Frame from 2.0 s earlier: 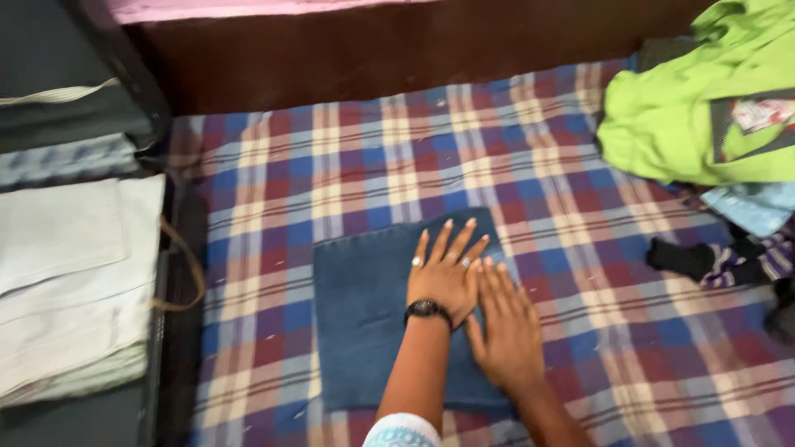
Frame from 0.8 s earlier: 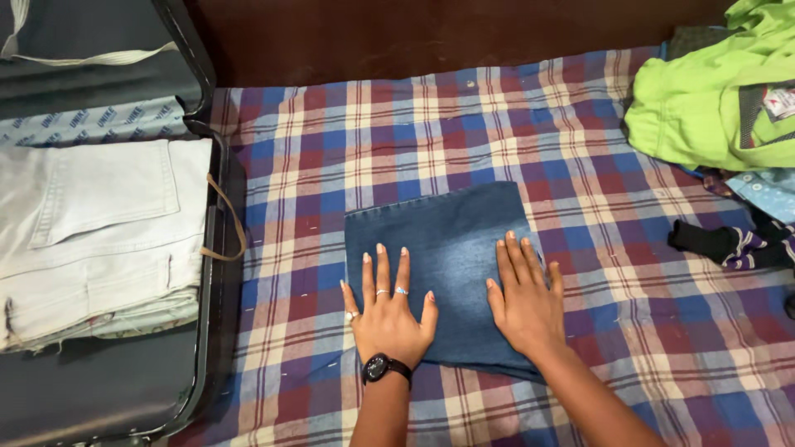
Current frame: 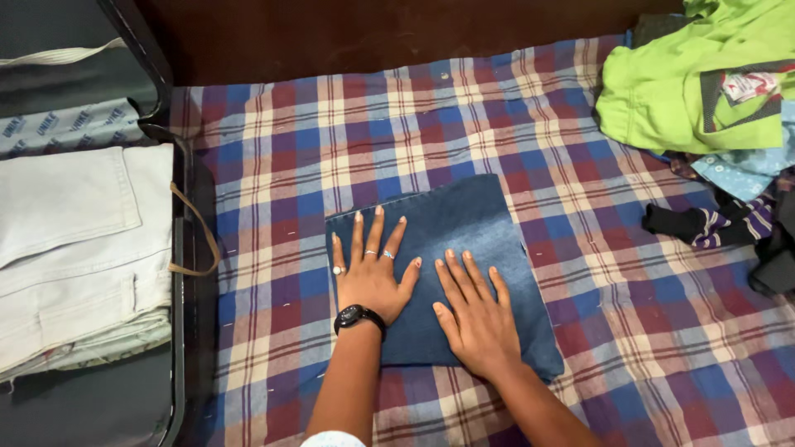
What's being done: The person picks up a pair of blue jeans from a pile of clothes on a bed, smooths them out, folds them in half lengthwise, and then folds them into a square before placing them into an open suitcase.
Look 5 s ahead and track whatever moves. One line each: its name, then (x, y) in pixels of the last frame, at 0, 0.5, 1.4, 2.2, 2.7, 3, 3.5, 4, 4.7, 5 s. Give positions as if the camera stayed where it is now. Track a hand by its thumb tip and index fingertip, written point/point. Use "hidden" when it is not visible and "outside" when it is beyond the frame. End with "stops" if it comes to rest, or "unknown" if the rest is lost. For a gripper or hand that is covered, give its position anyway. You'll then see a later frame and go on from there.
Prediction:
folded blue jeans: (435, 273) (435, 273) (435, 273) (435, 273) (435, 273) (435, 273) (435, 273) (442, 273) (494, 230) (482, 246)
left hand: (418, 260)/(402, 217) (419, 257)/(402, 214) (421, 262)/(403, 220) (424, 262)/(399, 219) (426, 260)/(401, 217) (425, 253)/(402, 220) (439, 245)/(407, 208) (513, 396)/(488, 275) (447, 226)/(465, 223) (440, 262)/(391, 263)
right hand: (438, 304)/(441, 260) (457, 273)/(453, 231) (461, 281)/(457, 239) (460, 276)/(456, 233) (461, 275)/(457, 233) (461, 279)/(457, 236) (488, 270)/(513, 233) (492, 249)/(487, 251) (599, 169)/(548, 171) (548, 236)/(541, 233)

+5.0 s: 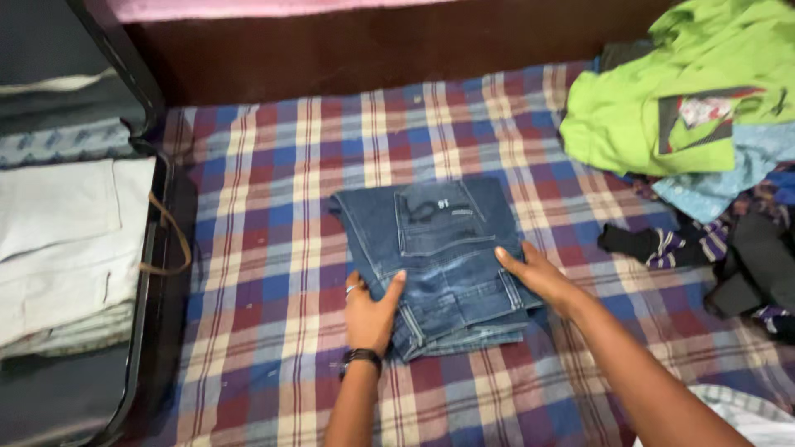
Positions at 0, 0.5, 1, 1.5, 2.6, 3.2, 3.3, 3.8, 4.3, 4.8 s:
folded blue jeans: (445, 261) (476, 261) (476, 259) (476, 259) (476, 259) (476, 259) (476, 259) (489, 261) (498, 133) (386, 43)
left hand: (396, 274)/(356, 273) (435, 283)/(399, 245) (474, 270)/(466, 242) (471, 269)/(466, 237) (442, 212)/(429, 186) (452, 261)/(431, 234) (453, 266)/(425, 240) (456, 268)/(426, 272) (434, 161)/(412, 130) (270, 85)/(253, 34)
right hand: (501, 253)/(504, 251) (544, 263)/(573, 238) (499, 285)/(506, 241) (496, 282)/(510, 257) (484, 218)/(494, 181) (508, 292)/(510, 253) (516, 295)/(518, 258) (542, 251)/(526, 265) (557, 156)/(551, 145) (456, 94)/(462, 79)

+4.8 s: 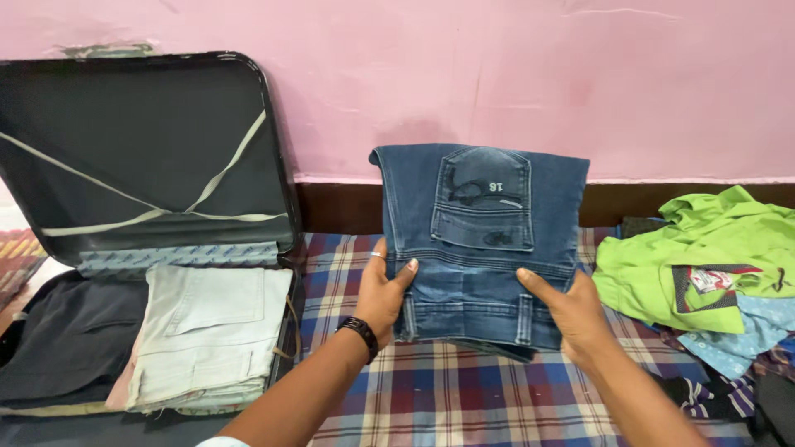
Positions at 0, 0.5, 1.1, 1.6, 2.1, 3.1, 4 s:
folded blue jeans: (479, 242) (378, 257) (228, 298) (133, 320) (78, 303) (62, 308) (64, 300)
left hand: (416, 263)/(404, 231) (319, 282)/(311, 255) (162, 315)/(147, 294) (60, 341)/(54, 319) outside (92, 330)/(75, 315) (95, 326)/(54, 316)
right hand: (522, 278)/(524, 266) (414, 281)/(419, 272) (255, 311)/(261, 308) (147, 340)/(157, 325) (67, 323)/(90, 322) (89, 355)/(84, 319) (132, 321)/(135, 279)

